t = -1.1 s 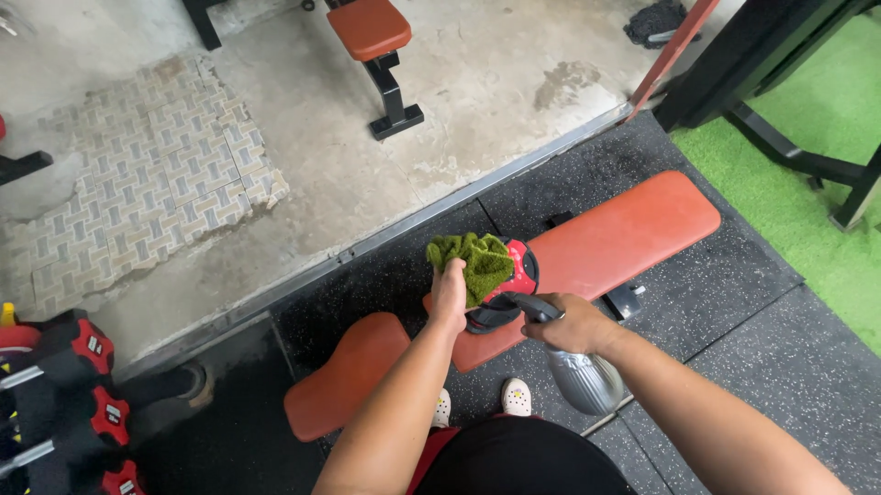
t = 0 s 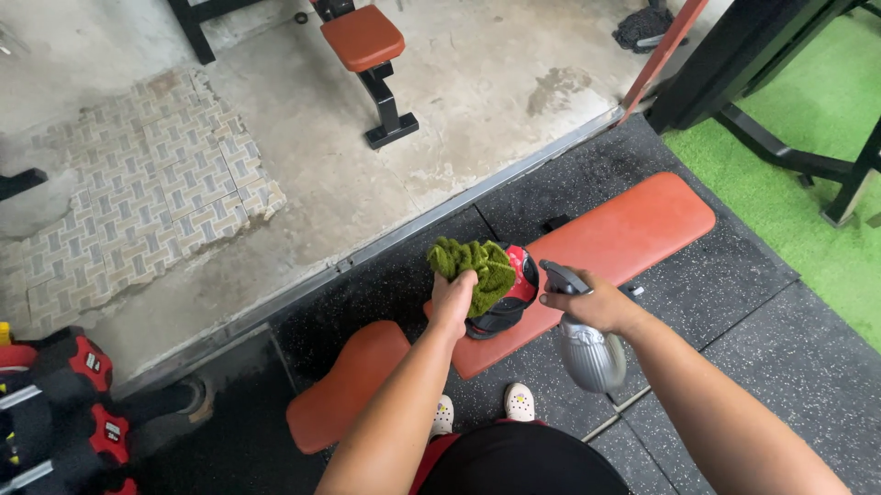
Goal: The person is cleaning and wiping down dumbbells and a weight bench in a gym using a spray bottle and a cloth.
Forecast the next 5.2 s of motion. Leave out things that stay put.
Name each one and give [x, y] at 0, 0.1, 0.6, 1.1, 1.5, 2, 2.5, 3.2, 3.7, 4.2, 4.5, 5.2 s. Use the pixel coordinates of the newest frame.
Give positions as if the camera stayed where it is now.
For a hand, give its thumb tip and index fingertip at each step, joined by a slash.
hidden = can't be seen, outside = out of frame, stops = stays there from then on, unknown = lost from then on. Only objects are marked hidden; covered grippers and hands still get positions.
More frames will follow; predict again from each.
grey spray bottle: [586, 344] [591, 340] [583, 345] [571, 353] [556, 266] [517, 258] [497, 206] hidden hidden hidden hidden hidden
green cloth: [474, 268] [473, 269] [468, 267] [466, 264] [461, 254] [458, 237] [442, 235] [502, 216] [501, 231] [507, 230] [499, 229] [510, 284]
red and black dumbbell: [511, 286] [511, 286] [511, 286] [511, 286] [511, 286] [511, 286] [511, 286] [483, 266] [485, 263] [489, 263] [503, 259] [509, 250]
left hand: [471, 275]/[458, 260] [472, 278]/[460, 260] [465, 270]/[455, 258] [467, 265]/[453, 255] [478, 258]/[454, 244] [473, 243]/[458, 230] [454, 239]/[434, 229] [470, 241]/[460, 225] [474, 233]/[469, 217] [479, 236]/[471, 220] [488, 231]/[480, 214] [488, 230]/[479, 213]
right hand: [543, 301]/[551, 295] [540, 299]/[547, 291] [526, 310]/[530, 297] [526, 318]/[525, 307] [546, 250]/[554, 232] [516, 267]/[518, 248] [490, 235]/[524, 173] [493, 248]/[505, 217] [515, 272]/[499, 257] [521, 270]/[507, 259] [496, 275]/[487, 263] [512, 258]/[520, 249]

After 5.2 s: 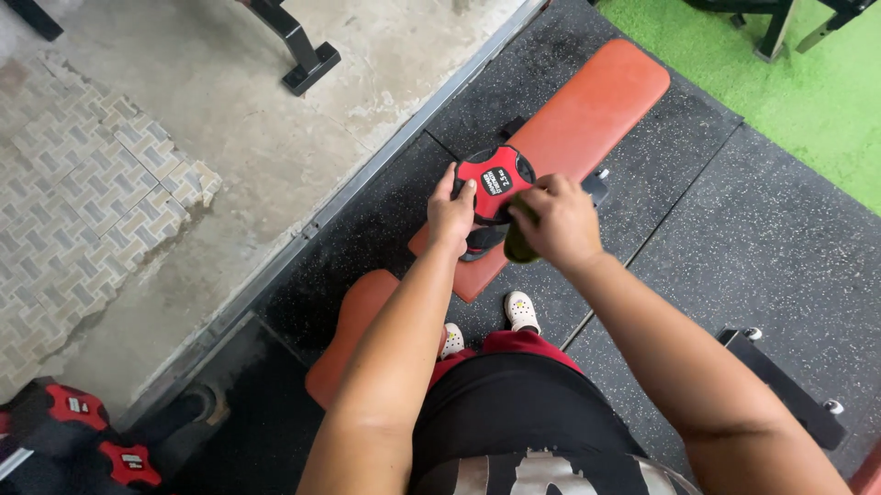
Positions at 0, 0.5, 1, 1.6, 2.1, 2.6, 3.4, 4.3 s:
green cloth: [520, 239] [514, 246] [523, 250] [524, 220] [543, 271] [513, 219] [527, 224] [547, 214]
red and black dumbbell: [493, 193] [490, 195] [496, 195] [500, 197] [502, 205] [490, 216] [493, 223] [496, 222]
left hand: [472, 179]/[455, 161] [470, 184]/[454, 166] [475, 183]/[459, 163] [478, 187]/[461, 169] [479, 193]/[463, 174] [474, 206]/[458, 186] [502, 219]/[456, 196] [496, 214]/[451, 189]
right hand: [516, 209]/[523, 198] [513, 230]/[500, 214] [521, 235]/[513, 224] [518, 221]/[524, 210] [547, 226]/[543, 221] [506, 225]/[497, 202] [532, 207]/[524, 183] [546, 213]/[529, 197]

